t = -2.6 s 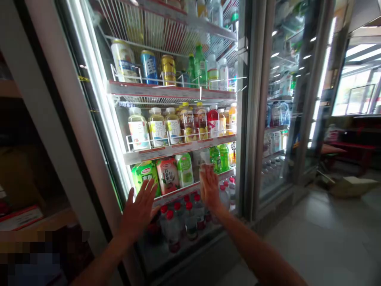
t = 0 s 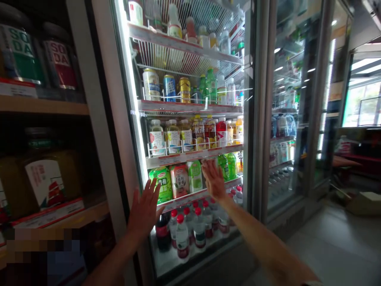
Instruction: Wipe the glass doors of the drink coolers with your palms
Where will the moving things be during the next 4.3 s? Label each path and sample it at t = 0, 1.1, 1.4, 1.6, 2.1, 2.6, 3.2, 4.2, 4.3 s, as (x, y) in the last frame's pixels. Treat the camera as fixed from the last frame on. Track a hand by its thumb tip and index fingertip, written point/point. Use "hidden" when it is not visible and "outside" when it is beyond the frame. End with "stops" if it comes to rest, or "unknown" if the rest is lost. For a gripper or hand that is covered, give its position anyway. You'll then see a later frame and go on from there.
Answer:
small beige wiping cloth: (207, 164) (217, 149) (238, 143) (194, 154) (193, 155) (197, 149) (207, 154) (173, 167) (176, 150)
left hand: (162, 201)/(160, 184) (169, 179)/(162, 160) (165, 181)/(158, 163) (165, 181)/(157, 163) (163, 182)/(157, 164) (163, 184)/(157, 165) (159, 185)/(152, 164) (155, 184)/(150, 163) (152, 179)/(144, 157)
right hand: (206, 179)/(200, 168) (218, 161)/(214, 148) (232, 152)/(233, 138) (197, 169)/(189, 157) (198, 169)/(190, 158) (196, 166)/(191, 152) (211, 164)/(203, 155) (178, 182)/(166, 177) (177, 167)/(166, 159)

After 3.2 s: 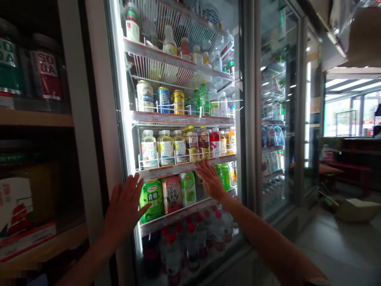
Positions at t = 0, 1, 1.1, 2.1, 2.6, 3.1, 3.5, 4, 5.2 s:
small beige wiping cloth: (201, 165) (165, 181) (169, 162) (197, 138) (223, 141) (179, 157) (169, 156) (195, 152) (148, 183)
left hand: (148, 201)/(142, 179) (144, 201)/(140, 177) (141, 196)/(133, 172) unknown
right hand: (205, 176)/(197, 167) (170, 197)/(157, 192) (170, 180)/(158, 172) (196, 152)/(191, 138) (221, 153)/(218, 141) (186, 174)/(174, 166) (175, 173)/(164, 163) (194, 168)/(188, 155) (160, 195)/(142, 193)

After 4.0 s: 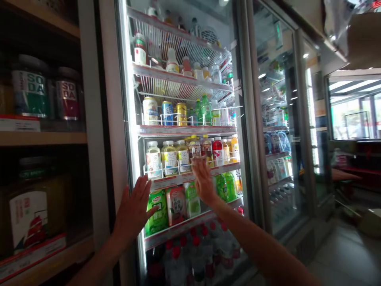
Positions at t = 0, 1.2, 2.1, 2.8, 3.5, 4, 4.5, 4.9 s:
small beige wiping cloth: (198, 162) (153, 194) (242, 152) (202, 179) (219, 178) (207, 193) (203, 198) (174, 221)
left hand: (156, 203)/(150, 181) (143, 201)/(131, 176) (170, 187)/(160, 165) (168, 204)/(163, 183) (166, 219)/(165, 198) (165, 232)/(166, 212) (165, 233)/(165, 213) (158, 235)/(156, 215)
right hand: (197, 178)/(191, 165) (163, 206)/(146, 204) (236, 160)/(237, 148) (205, 196)/(195, 187) (221, 192)/(213, 180) (210, 211)/(201, 202) (207, 217)/(197, 207) (176, 238)/(165, 230)

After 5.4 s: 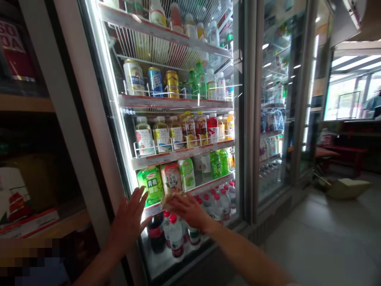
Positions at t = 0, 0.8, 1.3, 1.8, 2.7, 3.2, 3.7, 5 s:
small beige wiping cloth: (169, 199) (215, 166) (193, 160) (203, 138) (146, 125) (165, 118) hidden (188, 132)
left hand: (150, 212)/(148, 193) (165, 199)/(159, 179) (163, 198)/(159, 181) (150, 169)/(137, 149) (143, 167)/(130, 146) (141, 157)/(126, 134) (153, 150)/(137, 128) (162, 156)/(149, 134)
right hand: (178, 211)/(167, 207) (216, 178)/(212, 168) (201, 174)/(191, 167) (207, 153)/(199, 147) (157, 146)/(139, 132) (175, 137)/(162, 123) unknown

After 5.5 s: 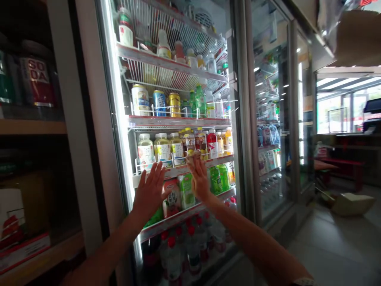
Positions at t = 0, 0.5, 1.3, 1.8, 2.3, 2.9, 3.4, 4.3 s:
small beige wiping cloth: (193, 157) (211, 158) (202, 172) (193, 169) (148, 195) (169, 186) (186, 183) (215, 187)
left hand: (171, 188)/(166, 167) (171, 194)/(167, 173) (167, 211)/(166, 190) (157, 209)/(155, 188) (137, 227)/(133, 203) (151, 227)/(148, 204) (167, 218)/(166, 198) (179, 200)/(177, 180)
right hand: (196, 174)/(190, 163) (209, 173)/(206, 160) (206, 186)/(197, 177) (192, 185)/(183, 175) (157, 216)/(144, 211) (173, 210)/(163, 201) (188, 206)/(180, 196) (217, 201)/(210, 190)

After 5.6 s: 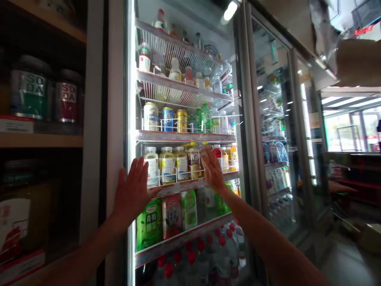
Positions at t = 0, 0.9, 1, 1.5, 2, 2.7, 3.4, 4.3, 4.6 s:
small beige wiping cloth: (205, 152) (147, 136) (151, 137) (163, 139) (185, 138) (190, 143) (209, 153) (198, 176) (191, 181)
left hand: (162, 186)/(151, 163) (141, 173)/(130, 152) (142, 171)/(133, 150) (154, 166)/(146, 145) (158, 165)/(150, 144) (161, 168)/(153, 147) (156, 194)/(151, 171) (158, 212)/(148, 183) (156, 214)/(148, 188)
right hand: (206, 167)/(201, 155) (160, 155)/(147, 140) (164, 155)/(149, 144) (175, 155)/(162, 144) (193, 152)/(184, 140) (198, 160)/(190, 148) (202, 167)/(199, 153) (199, 196)/(193, 185) (192, 200)/(186, 187)

